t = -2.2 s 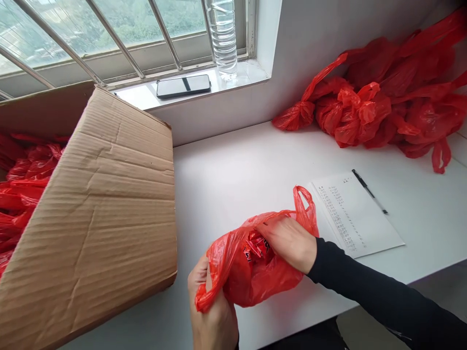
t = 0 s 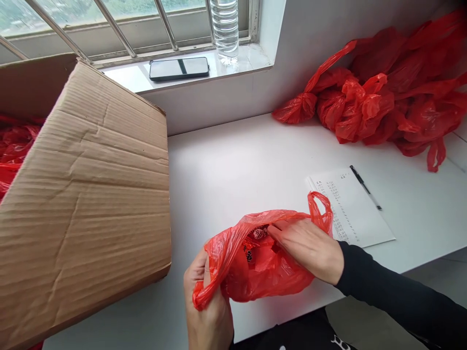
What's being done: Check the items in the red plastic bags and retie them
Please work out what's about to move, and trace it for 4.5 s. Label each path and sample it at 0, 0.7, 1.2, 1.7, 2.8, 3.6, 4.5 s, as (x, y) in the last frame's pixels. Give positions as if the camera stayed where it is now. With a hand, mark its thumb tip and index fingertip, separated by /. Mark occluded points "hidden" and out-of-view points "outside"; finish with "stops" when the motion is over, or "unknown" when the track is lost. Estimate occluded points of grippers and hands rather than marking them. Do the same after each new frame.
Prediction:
red plastic bag with small packets: (261, 259) (273, 260) (260, 315) (264, 275) (267, 237) (250, 248) (254, 235)
left hand: (231, 255)/(235, 265) (229, 260)/(223, 248) (223, 283)/(202, 275) (208, 256)/(220, 261) (233, 205)/(244, 219) (229, 212)/(244, 226) (220, 249)/(233, 226)
right hand: (283, 238)/(279, 247) (321, 227)/(319, 191) unknown

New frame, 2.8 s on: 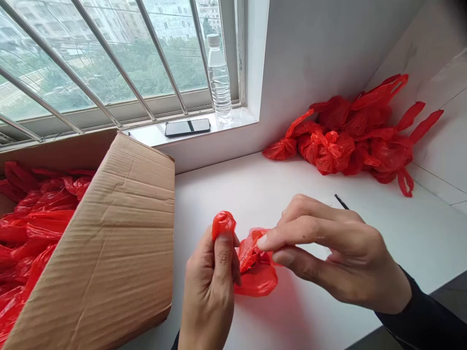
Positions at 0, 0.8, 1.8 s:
red plastic bag with small packets: (254, 266) (245, 278) (252, 268)
left hand: (231, 242)/(241, 253) (229, 247)/(242, 260) (222, 285)/(233, 260)
right hand: (276, 256)/(263, 246) (253, 256)/(242, 233) (265, 226)/(264, 234)

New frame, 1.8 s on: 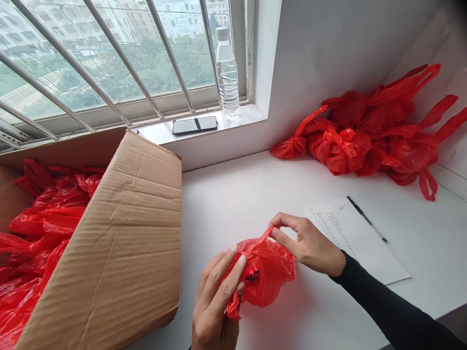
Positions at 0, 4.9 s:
left hand: (230, 288)/(242, 263) (251, 309)/(245, 278)
right hand: (275, 229)/(274, 236) (283, 262)/(273, 249)

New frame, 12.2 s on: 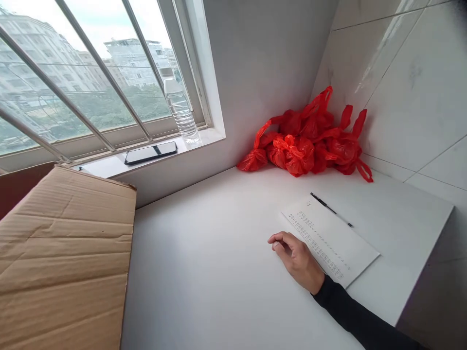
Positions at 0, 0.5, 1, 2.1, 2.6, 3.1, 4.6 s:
small knotted red plastic bag: (252, 159) (252, 159) (252, 159) (252, 159) (252, 159) (246, 167) (243, 278)
right hand: (276, 243)/(270, 245) (279, 239)/(271, 242) (277, 241)/(271, 245) (272, 227)/(266, 228) (255, 164)/(255, 160) (249, 169)/(248, 163) (261, 264)/(253, 272)

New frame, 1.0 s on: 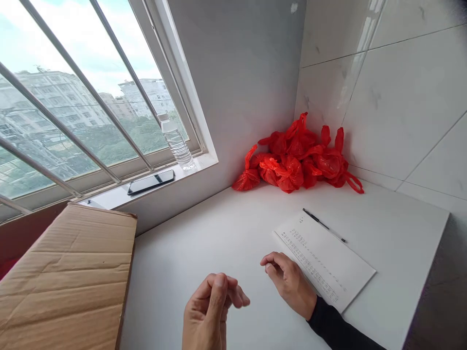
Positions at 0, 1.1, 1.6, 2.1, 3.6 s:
small knotted red plastic bag: (247, 179) (247, 179) (247, 179) (241, 188) (235, 306)
left hand: (227, 274)/(237, 291) (214, 285)/(213, 276) unknown
right hand: (268, 263)/(263, 268) (263, 249)/(258, 250) (248, 185)/(248, 181) (242, 190)/(242, 184) (248, 290)/(242, 298)

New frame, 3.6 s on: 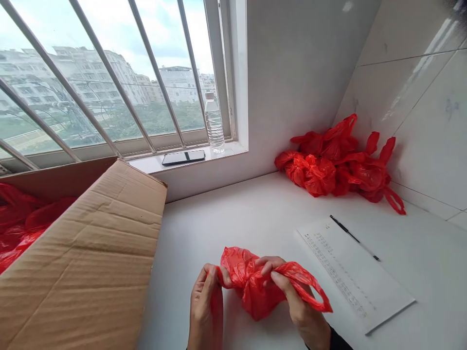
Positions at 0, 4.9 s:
right hand: (274, 271)/(265, 278) (356, 223)/(348, 218)

